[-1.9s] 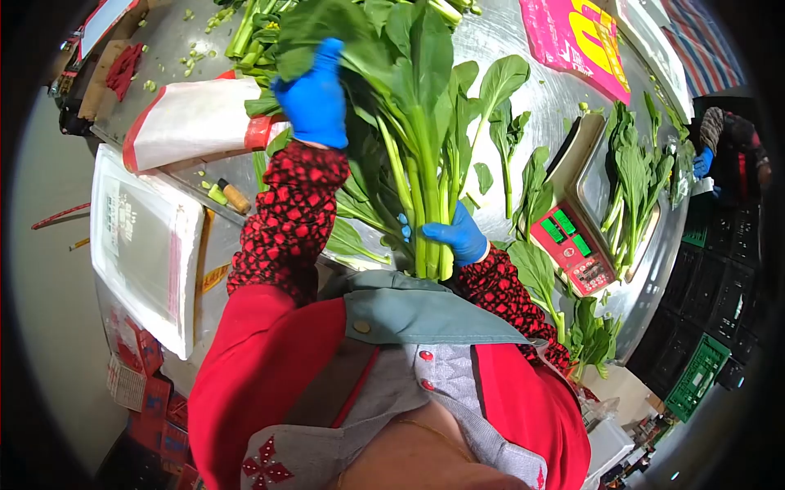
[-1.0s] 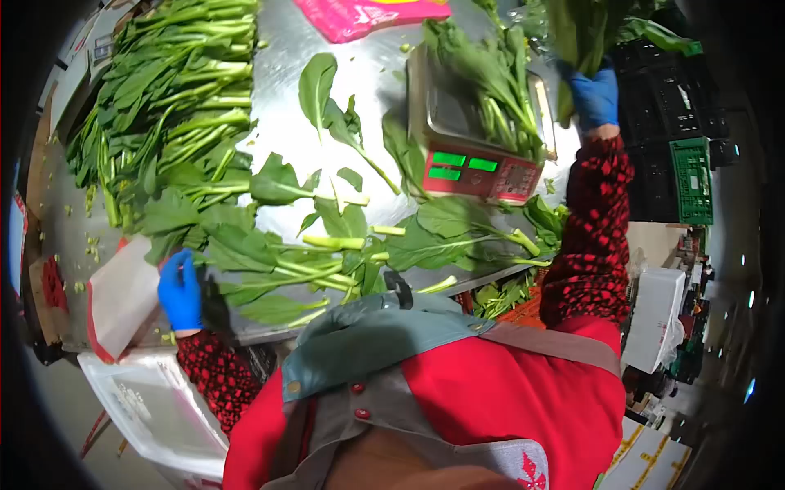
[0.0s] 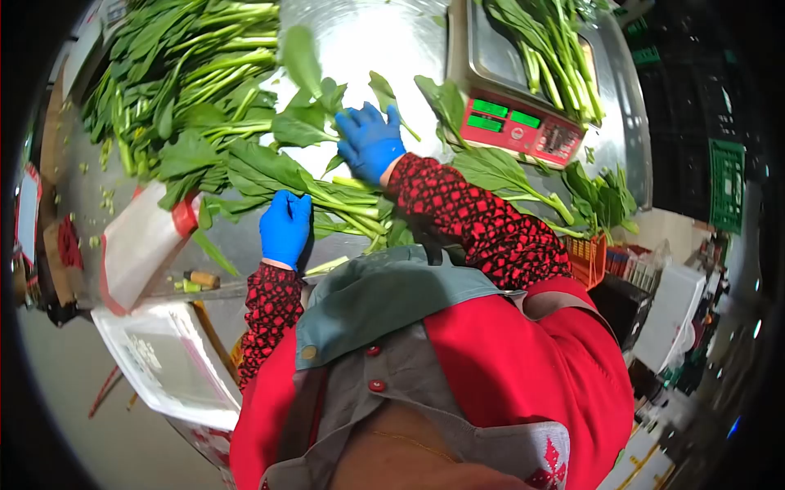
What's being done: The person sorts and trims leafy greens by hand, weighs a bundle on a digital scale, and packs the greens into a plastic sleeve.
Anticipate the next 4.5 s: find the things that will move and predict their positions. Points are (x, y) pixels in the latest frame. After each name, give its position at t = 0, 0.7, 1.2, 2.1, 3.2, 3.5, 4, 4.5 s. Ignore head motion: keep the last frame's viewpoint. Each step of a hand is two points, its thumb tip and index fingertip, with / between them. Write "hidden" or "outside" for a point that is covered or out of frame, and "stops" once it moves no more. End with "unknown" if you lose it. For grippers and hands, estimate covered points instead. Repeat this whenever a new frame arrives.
pile of leaf and stem trimmings: (331, 196) (285, 147) (353, 169) (395, 183) (562, 222) (609, 206) (579, 201) (597, 246)
left hand: (306, 200)/(297, 208) (308, 159)/(313, 144) (293, 139)/(300, 131) (292, 212)/(298, 208) (465, 239)/(486, 192) (536, 234)/(564, 199) (576, 222)/(600, 186) (599, 242)/(614, 230)
right hand: (344, 141)/(344, 116) (298, 164)/(293, 116) (433, 94)/(433, 63) (394, 179)/(376, 157) (614, 244)/(627, 235) (635, 202)/(645, 202) (599, 185)/(598, 183) (599, 230)/(596, 224)

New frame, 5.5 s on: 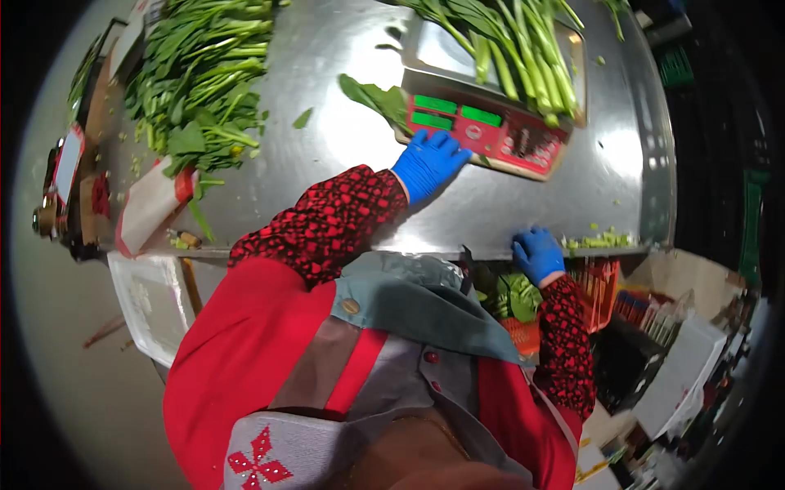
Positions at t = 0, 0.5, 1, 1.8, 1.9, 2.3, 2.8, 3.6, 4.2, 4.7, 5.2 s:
bundle of leafy greens: (515, 37) (515, 37) (515, 37) (515, 37) (515, 37) (515, 37) (515, 37) (500, 6) (507, 23) stops
red and white plastic wrapping sheet: (151, 206) (151, 206) (151, 206) (151, 206) (151, 206) (151, 206) (151, 206) (143, 200) (148, 206) (199, 104) (341, 130)
single leafy stalk: hidden hidden (208, 135) (244, 138) (241, 142) (259, 126) (203, 161) hidden hidden hidden hidden
loose green leaf: hidden hidden hidden hidden hidden (329, 101) (339, 98) (339, 98) (339, 98) (368, 170) (526, 232)
left hand: (458, 164)/(463, 157) (404, 206)/(402, 202) (242, 145)/(244, 131) (281, 166)/(282, 160) (279, 165)/(279, 157) (283, 178)/(280, 151) (234, 163)/(235, 154) (167, 202)/(148, 190) (147, 211)/(142, 202) (284, 131)/(286, 122) (242, 117)/(239, 114)
right hand: (514, 249)/(521, 243) (422, 216)/(425, 193) (353, 207)/(353, 198) (290, 177)/(291, 178) (301, 168)/(299, 172) (291, 153)/(290, 155) (328, 202)/(339, 191) (476, 51)/(490, 22) (330, 151)/(342, 106) (383, 197)/(381, 183) (548, 241)/(557, 227)

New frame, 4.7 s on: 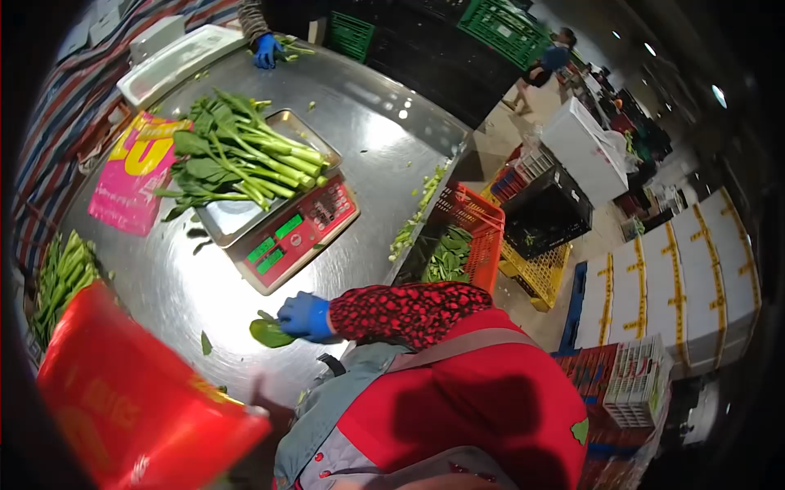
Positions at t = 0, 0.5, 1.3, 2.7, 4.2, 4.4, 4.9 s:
bundle of leafy greens: (245, 153) (245, 153) (245, 153) (245, 153) (238, 152) (239, 156) (228, 153)
red and white plastic wrapping sheet: (135, 398) (231, 328) hidden (227, 335) (239, 352) stops
loose green leaf: (272, 331) (387, 248) hidden (381, 250) stops
left hand: (203, 364)/(197, 358) (169, 382)/(165, 382) unknown
right hand: (299, 333)/(287, 327) (401, 235)/(395, 222) (385, 105)/(388, 105) (425, 159)/(403, 137) (279, 158)/(281, 132) (280, 146)/(280, 141) (245, 160)/(239, 163)

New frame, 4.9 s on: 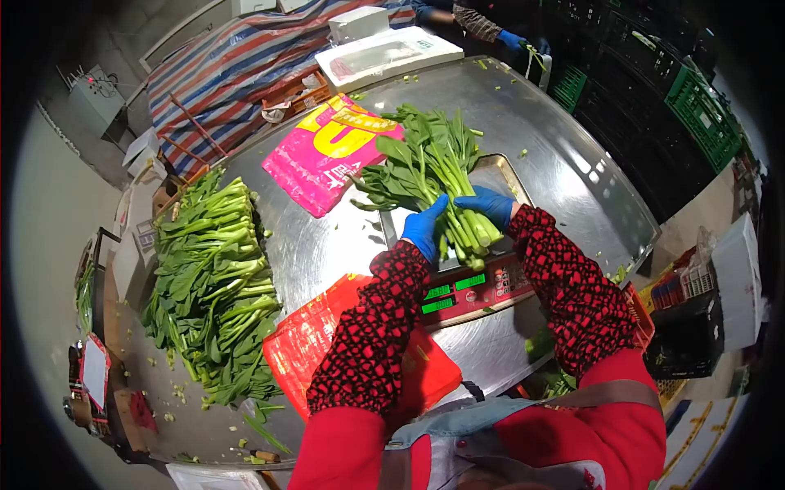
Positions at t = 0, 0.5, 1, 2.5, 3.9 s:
bundle of leafy greens: (435, 181) (452, 124) (458, 222) (335, 362) (430, 370)
red and white plastic wrapping sheet: (356, 358) (356, 358) (356, 358) (356, 358) (371, 442)
left hand: (446, 196)/(445, 204) (450, 210)/(447, 182) (385, 250)/(389, 226) (347, 402)/(343, 404) (366, 427)/(365, 422)
right hand: (455, 203)/(445, 198) (458, 210)/(444, 175) (425, 293)/(406, 243) (383, 382)/(381, 370) (373, 427)/(361, 423)

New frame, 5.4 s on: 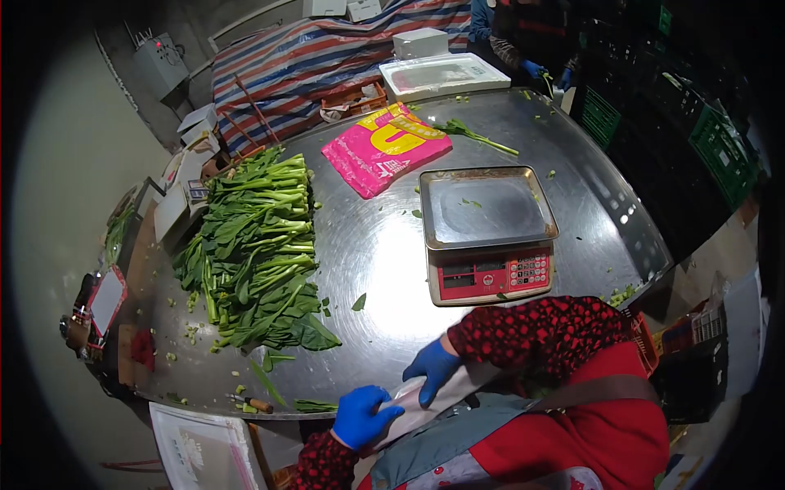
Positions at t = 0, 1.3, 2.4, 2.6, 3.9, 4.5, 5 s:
bundle of leafy greens: hidden hidden hidden hidden (269, 461) (328, 447) (360, 426)
red and white plastic wrapping sheet: (423, 398) (247, 412) (237, 441) (237, 449) (220, 410) (298, 351) (368, 360)
clear printed plastic sleeve: hidden (203, 462) (200, 469) (195, 470) (161, 409) (220, 289) (325, 301)
clear printed plastic sleeve: hidden hidden hidden hidden (123, 428) (200, 377) (242, 363)
left hand: (398, 409)/(385, 402) (222, 465)/(220, 464) (214, 464)/(214, 462) (214, 463)/(213, 461) (213, 438)/(205, 432) (299, 398)/(314, 385) (337, 395)/(340, 397)
right hand: (424, 402)/(410, 384) (234, 416)/(230, 405) (225, 441)/(219, 430) (224, 446)/(218, 436) (214, 416)/(215, 396) (295, 360)/(308, 342) (382, 367)/(391, 372)

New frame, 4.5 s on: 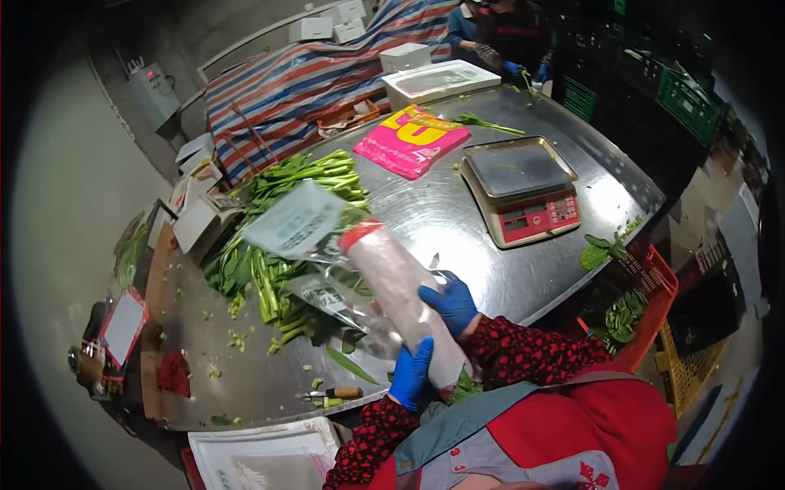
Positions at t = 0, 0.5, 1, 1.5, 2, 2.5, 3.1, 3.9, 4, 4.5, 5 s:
bundle of leafy greens: (464, 387) (479, 362) (489, 337) (487, 341) (478, 337) (464, 346) (470, 204) (444, 174) (444, 165) (465, 157) (454, 169)
red and white plastic wrapping sheet: (405, 300) (465, 299) (463, 283) (467, 284) (463, 282) (466, 288) (480, 258) (452, 197) (454, 187) (468, 174) (461, 185)
clear printed plastic sleeve: (321, 243) (423, 246) (422, 240) (426, 243) (422, 237) (434, 242) (478, 270) (443, 222) (446, 213) (460, 197) (463, 214)
clear printed plastic sleeve: (343, 312) (373, 303) (361, 311) (202, 453) (279, 424) (315, 407) (315, 407) (315, 407) (315, 407) (315, 407) hidden
left hand: (422, 342)/(427, 332) (453, 333)/(451, 341) (401, 340)/(394, 327) (246, 470)/(232, 461) (259, 442)/(241, 431) (449, 313)/(451, 319) (419, 218)/(439, 215) (395, 201)/(404, 210) (400, 201)/(409, 209) (428, 197)/(438, 200) (366, 214)/(391, 214)
right hand: (420, 294)/(424, 278) (485, 296)/(491, 302) (491, 277)/(485, 281) (491, 283)/(486, 286) (486, 276)/(477, 281) (486, 290)/(483, 300) (491, 168)/(503, 183) (473, 127)/(474, 116) (478, 146)/(476, 130) (493, 187)/(495, 177) (486, 187)/(485, 173)

